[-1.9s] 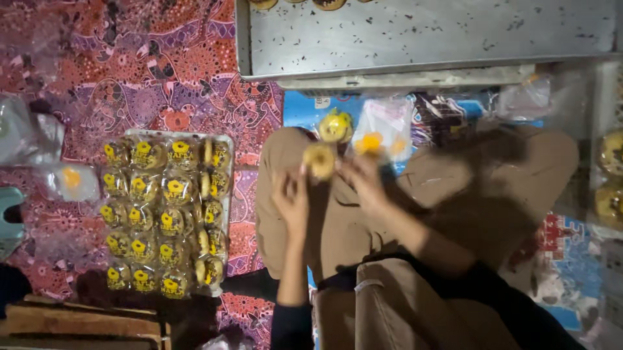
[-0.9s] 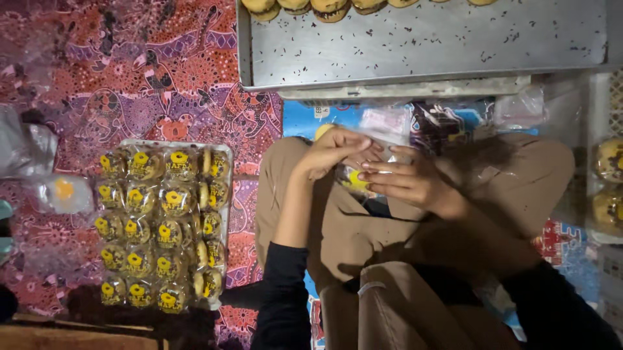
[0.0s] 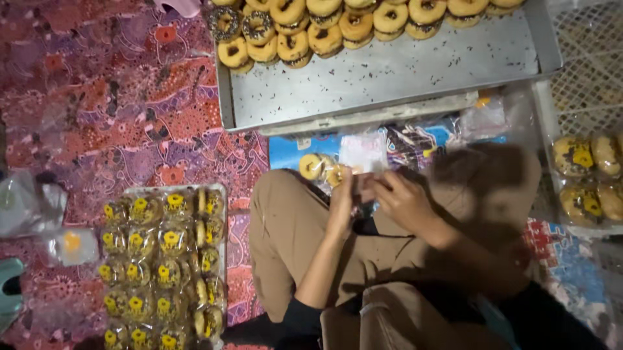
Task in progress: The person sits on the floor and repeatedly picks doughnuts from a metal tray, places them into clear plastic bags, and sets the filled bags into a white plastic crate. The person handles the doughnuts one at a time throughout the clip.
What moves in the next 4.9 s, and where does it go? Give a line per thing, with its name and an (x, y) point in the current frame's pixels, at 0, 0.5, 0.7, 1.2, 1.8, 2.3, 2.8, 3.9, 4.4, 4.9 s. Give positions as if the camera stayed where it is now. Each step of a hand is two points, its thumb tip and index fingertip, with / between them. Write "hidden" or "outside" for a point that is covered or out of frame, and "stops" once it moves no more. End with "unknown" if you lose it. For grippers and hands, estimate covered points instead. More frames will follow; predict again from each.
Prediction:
bagged doughnut: (336, 176) (336, 176) (336, 176) (336, 176) (336, 176) (336, 176) (336, 176) (336, 176) (336, 176) (361, 168)
sprinkled doughnut: hidden hidden hidden hidden (292, 88) (312, 155) (336, 186) (317, 174) (376, 178) (376, 178)
clear plastic bag with yellow logo: (364, 185) (347, 114) (359, 138) (250, 110) (254, 124) (305, 153) (333, 184) (317, 174) (376, 178) (376, 178)
left hand: (347, 168)/(360, 174) (357, 153)/(356, 127) (345, 140)/(344, 110) (229, 118)/(233, 109) (232, 131)/(241, 115) (285, 144)/(273, 111) (320, 167)/(312, 153) (294, 181)/(293, 182) (339, 182)/(329, 163) (351, 168)/(346, 164)
right hand: (379, 188)/(372, 177) (382, 157)/(367, 143) (373, 151)/(358, 140) (283, 99)/(262, 88) (304, 98)/(310, 18) (332, 165)/(338, 109) (360, 192)/(350, 169) (331, 176)/(333, 179) (382, 182)/(381, 174) (383, 180)/(382, 168)

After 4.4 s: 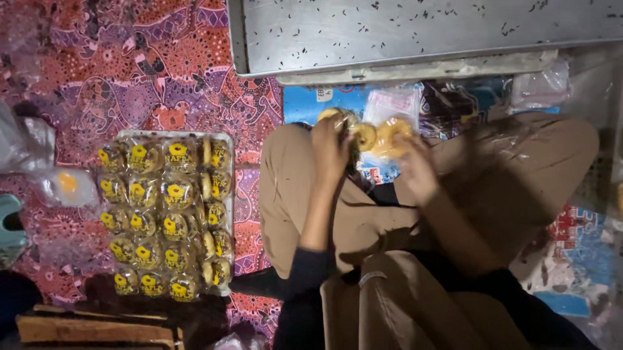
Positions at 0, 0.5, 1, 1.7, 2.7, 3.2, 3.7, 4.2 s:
bagged doughnut: (329, 118) (329, 118) (342, 106) (336, 145) (327, 238) (337, 240) outside hidden
bagged doughnut: (363, 136) (377, 126) (369, 123) (350, 131) (314, 209) (320, 211) outside hidden
sprinkled doughnut: (393, 137) (394, 138) (383, 124) (368, 130) (306, 203) (321, 205) outside hidden
clear plastic bag with yellow logo: (393, 137) (394, 138) (383, 124) (368, 130) (306, 203) (321, 205) outside hidden
left hand: (353, 141)/(343, 119) (367, 124)/(361, 119) (353, 116)/(330, 88) (358, 142)/(325, 116) (325, 249)/(268, 201) (325, 227)/(285, 180) (410, 176)/(411, 117) (374, 171)/(361, 145)
right hand: (400, 143)/(400, 133) (402, 141)/(402, 126) (384, 119)/(377, 115) (364, 134)/(365, 114) (328, 246)/(311, 193) (345, 248)/(317, 196) outside outside

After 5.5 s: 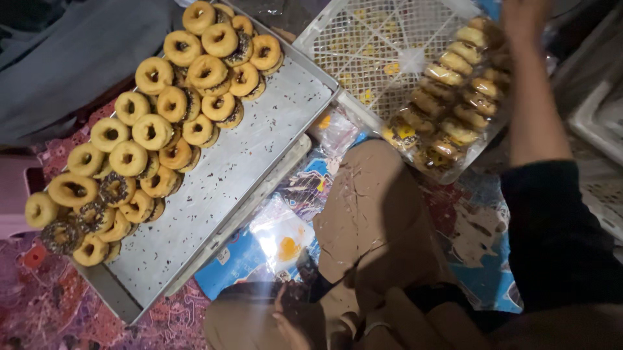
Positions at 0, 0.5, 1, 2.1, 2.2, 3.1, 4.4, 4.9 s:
metal tray of doughnuts: (185, 156) (185, 156) (201, 158) (199, 249) (156, 304) (214, 226) (191, 196) (191, 196)
bagged doughnut: hidden (370, 99) (385, 105) stops
left hand: (273, 312)/(285, 281) (263, 319)/(273, 298) (131, 298)/(128, 307) outside outside (290, 286)/(294, 272) (254, 273)/(239, 274) (295, 235)/(266, 230)
right hand: (495, 13)/outside (349, 130)/(351, 102) (304, 177)/(301, 160) (244, 145)/(240, 121) (245, 142)/(236, 115) (366, 211)/(359, 196) (319, 209)/(318, 197) (297, 225)/(296, 204)

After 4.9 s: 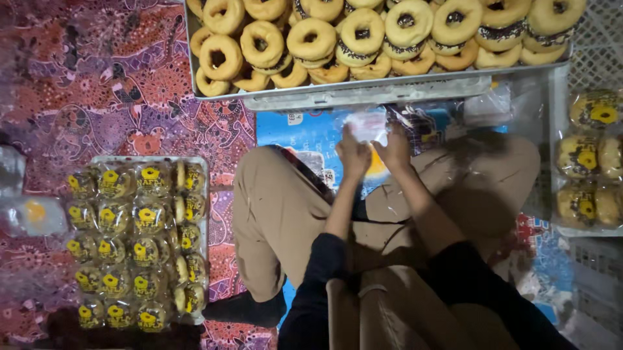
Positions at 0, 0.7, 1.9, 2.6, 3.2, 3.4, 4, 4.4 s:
sprinkled doughnut: (312, 41) (312, 41) (300, 32) (333, 163) (374, 232) (359, 197) (306, 177) (312, 154)
clear plastic bag with yellow logo: (370, 141) (373, 145) (272, 147) (329, 162) (374, 224) (359, 201) (305, 175) (312, 154)
left hand: (364, 148)/(344, 123) (357, 144)/(352, 136) (242, 139)/(250, 132) (298, 151)/(295, 128) (354, 190)/(345, 181) (356, 228)/(352, 221) (283, 154)/(285, 154) (297, 160)/(295, 165)
right hand: (372, 142)/(388, 124) (374, 147)/(375, 133) (297, 58)/(297, 18) (338, 175)/(358, 138) (380, 185)/(377, 147) (368, 220)/(365, 203) (323, 153)/(322, 148) (368, 143)/(364, 136)

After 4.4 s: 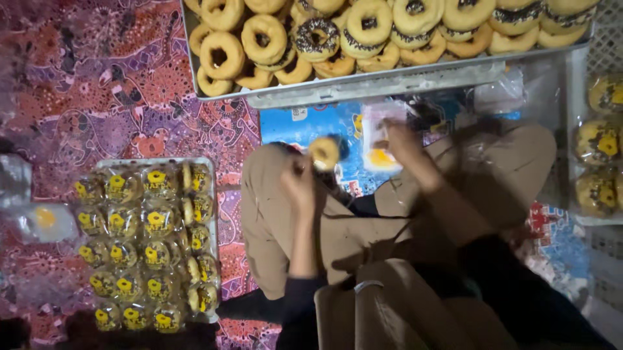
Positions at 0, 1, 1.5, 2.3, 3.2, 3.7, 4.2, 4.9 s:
sprinkled doughnut: (369, 21) (377, 23) (357, 157) (395, 182) (314, 191) (332, 157) hidden hidden
clear plastic bag with yellow logo: (384, 136) (310, 131) (348, 155) (391, 191) (314, 192) (332, 157) hidden hidden
clear plastic bag with yellow logo: hidden hidden hidden hidden hidden (385, 140) (383, 137) (354, 137)
left hand: (309, 158)/(307, 163) (280, 132)/(286, 127) (315, 147)/(323, 131) (383, 219)/(371, 221) (297, 192)/(297, 201) (325, 152)/(325, 139) (344, 140)/(319, 112) (316, 121)/(320, 116)
right hand: (380, 139)/(375, 132) (360, 22)/outside (367, 164)/(382, 112) (389, 210)/(384, 192) (327, 189)/(328, 194) (398, 112)/(399, 109) (383, 138)/(388, 129) (393, 110)/(395, 90)

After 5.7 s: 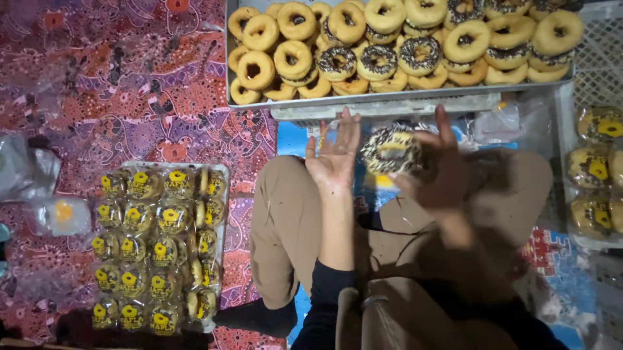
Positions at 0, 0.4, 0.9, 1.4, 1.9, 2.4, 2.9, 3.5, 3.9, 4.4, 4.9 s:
sprinkled doughnut: (392, 153) (339, 161) (390, 191) (398, 191) (325, 197) (306, 192) (327, 155) (344, 169) (344, 169) hidden hidden
clear plastic bag with yellow logo: (339, 141) (330, 151) (368, 187) (396, 199) (323, 192) (308, 192) (329, 155) (344, 169) (344, 169) hidden hidden
sprinkled doughnut: (466, 42) (466, 42) (466, 42) (466, 42) (466, 42) (466, 42) (466, 42) (466, 42) (466, 42) (428, 121) (344, 158)
clear plastic bag with yellow logo: hidden hidden hidden hidden hidden hidden (382, 163) (384, 162) (390, 135) (343, 132) (341, 158)
left hand: (313, 139)/(324, 122) (326, 139)/(323, 110) (332, 161)/(327, 145) (381, 202)/(371, 192) (298, 180)/(293, 161) (289, 198)/(290, 203) (320, 168)/(311, 152) (376, 164)/(354, 145) (368, 126)/(368, 114) (325, 129)/(338, 120) (343, 147)/(335, 117)
right hand: (391, 176)/(441, 110) (360, 164)/(366, 118) (378, 197)/(370, 178) (389, 211)/(390, 195) (409, 195)/(403, 176) (342, 206)/(344, 206) (382, 165)/(388, 151) (387, 169)/(386, 171) (414, 154)/(417, 127) (435, 140)/(466, 75) (383, 173)/(397, 126)

